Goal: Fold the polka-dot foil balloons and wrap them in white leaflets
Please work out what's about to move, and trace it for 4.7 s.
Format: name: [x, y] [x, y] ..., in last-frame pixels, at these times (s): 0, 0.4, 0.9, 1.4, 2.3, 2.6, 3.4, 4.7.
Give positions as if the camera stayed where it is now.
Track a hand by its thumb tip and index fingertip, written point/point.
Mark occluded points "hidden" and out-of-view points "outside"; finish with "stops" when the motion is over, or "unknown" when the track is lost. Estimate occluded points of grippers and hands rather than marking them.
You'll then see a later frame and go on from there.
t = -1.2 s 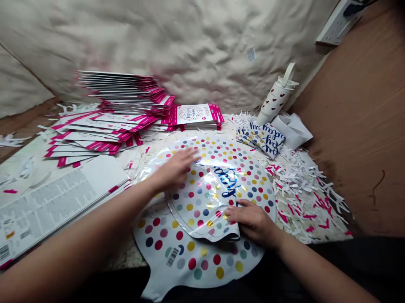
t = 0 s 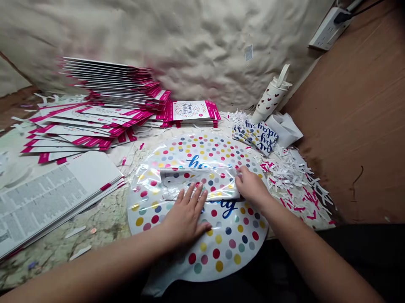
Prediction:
polka-dot happy birthday foil balloon: [199, 183] [197, 186] [206, 197] [209, 190] [200, 172] [284, 123] [270, 141] [270, 141]
polka-dot happy birthday foil balloon: [199, 205] [199, 205] [199, 205] [199, 205] [199, 205] [199, 205] [205, 191] [194, 191]
left hand: [214, 226]/[209, 195] [211, 228]/[205, 196] [188, 210]/[199, 192] [186, 205]/[190, 208] [199, 170]/[192, 178] [227, 243]/[242, 227] [182, 255]/[197, 249] [136, 256]/[144, 246]
right hand: [235, 176]/[235, 174] [218, 196]/[218, 174] [227, 214]/[228, 192] [220, 199]/[213, 198] [198, 193]/[195, 169] [281, 132]/[285, 119] [231, 260]/[219, 237] [217, 196]/[217, 199]

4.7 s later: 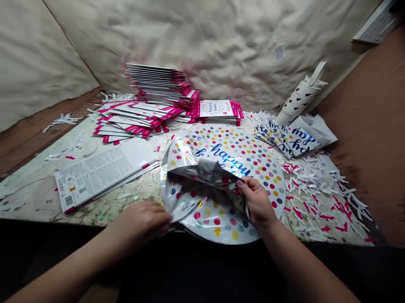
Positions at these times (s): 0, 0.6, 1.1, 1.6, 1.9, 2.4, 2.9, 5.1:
polka-dot happy birthday foil balloon: [218, 173] [220, 176] [223, 149] [222, 150] [220, 152] [214, 148] [185, 144] [214, 166]
left hand: [168, 217]/[173, 212] [162, 192]/[180, 183] [186, 151]/[186, 147] [198, 182]/[195, 163] [202, 180]/[197, 160] [229, 191]/[219, 166] [187, 189]/[192, 188] [187, 130]/[185, 124]
right hand: [237, 181]/[237, 185] [279, 213]/[267, 191] [264, 160]/[267, 168] [209, 168]/[213, 151] [267, 179]/[270, 167] [256, 138]/[272, 129] [181, 173]/[170, 154] [223, 195]/[215, 194]

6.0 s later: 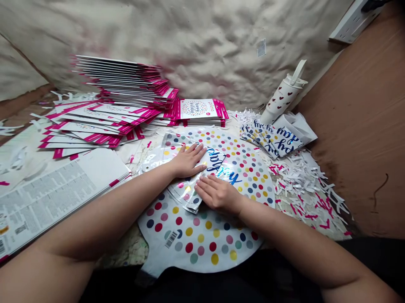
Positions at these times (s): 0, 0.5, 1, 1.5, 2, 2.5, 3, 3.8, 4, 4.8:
polka-dot happy birthday foil balloon: [193, 177] [187, 178] [185, 172] [185, 172] [198, 193] [207, 184] [205, 180] [274, 139] [276, 138] [288, 140]
polka-dot happy birthday foil balloon: [208, 206] [208, 206] [208, 206] [208, 206] [208, 206] [208, 206] [208, 206] [208, 206] [207, 190] [211, 184]
left hand: [206, 166]/[206, 150] [188, 168]/[191, 153] [197, 206]/[196, 180] [196, 206]/[195, 180] [188, 206]/[197, 187] [191, 196]/[189, 205] [188, 180]/[186, 185] [227, 251]/[243, 251] [216, 250]/[221, 259] unknown
right hand: [203, 193]/[195, 187] [217, 194]/[213, 198] [214, 163]/[216, 171] [207, 184]/[203, 179] [224, 203]/[229, 173] [224, 188]/[220, 196] [194, 215]/[201, 172] [269, 137]/[274, 130] [271, 135]/[276, 129] [236, 228]/[225, 225]

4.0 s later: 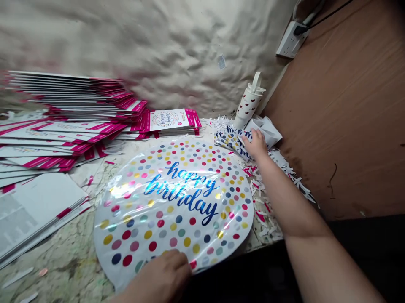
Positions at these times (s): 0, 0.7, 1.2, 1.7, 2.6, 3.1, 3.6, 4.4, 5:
polka-dot happy birthday foil balloon: [246, 143] [255, 142] stops
polka-dot happy birthday foil balloon: [176, 206] [181, 197] [180, 205] [180, 177] [171, 181] [169, 182] [148, 174] [205, 115] [171, 201]
right hand: [240, 141]/[245, 135] [207, 243]/[196, 241] [238, 247]/[220, 220] [237, 186]/[235, 190] [215, 200]/[221, 180] [223, 169]/[233, 159] [130, 224]/[107, 205] [203, 131]/[203, 128] [195, 219]/[185, 218]

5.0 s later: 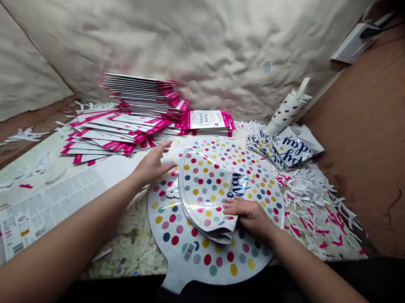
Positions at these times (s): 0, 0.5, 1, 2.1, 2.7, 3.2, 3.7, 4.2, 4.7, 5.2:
polka-dot happy birthday foil balloon: [208, 194] [210, 195] [213, 194] [212, 191] [213, 200] [210, 200] [200, 185] [204, 186] [225, 220] [221, 193]
left hand: [176, 164]/[171, 142] [178, 148]/[175, 149] [202, 182]/[205, 175] [185, 166]/[183, 162] [232, 200]/[239, 183] [204, 193]/[205, 174] [214, 225]/[212, 199] [213, 224]/[210, 198] [204, 222]/[221, 209] [204, 209]/[206, 212]
right hand: [232, 215]/[223, 212] [236, 215]/[227, 214] [241, 227]/[229, 218] [242, 219]/[235, 217] [258, 222]/[246, 195] [248, 208]/[241, 212] [232, 174]/[232, 169] [236, 200]/[225, 189] [247, 212]/[261, 185] [234, 201]/[231, 205]

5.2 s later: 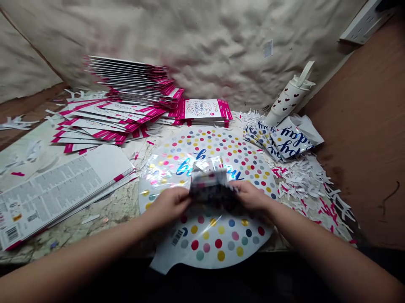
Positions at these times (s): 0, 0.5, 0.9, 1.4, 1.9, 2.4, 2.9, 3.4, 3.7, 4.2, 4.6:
polka-dot happy birthday foil balloon: [211, 183] [199, 175] [203, 169] [297, 128] [291, 141] stops
polka-dot happy birthday foil balloon: [209, 205] [209, 205] [209, 205] [209, 205] [214, 182] [211, 188] [211, 187] [208, 183] [205, 186] [207, 155] [198, 158]
left hand: [193, 198]/[196, 202] [196, 175]/[188, 180] [197, 158]/[196, 161] [226, 242]/[254, 234] [220, 239]/[218, 242] [224, 222]/[215, 221] [199, 218]/[192, 227] [144, 216]/[132, 178] [156, 205]/[165, 208] [155, 154]/[152, 161] [180, 196]/[180, 175]
right hand: [225, 191]/[222, 195] [198, 179]/[196, 166] [198, 190]/[197, 164] [288, 142]/[293, 126] [257, 178]/[250, 171] [227, 225]/[226, 226] [228, 223]/[229, 222] [246, 205]/[245, 209] [261, 230]/[246, 200] [261, 169]/[259, 177] [247, 153]/[257, 151]

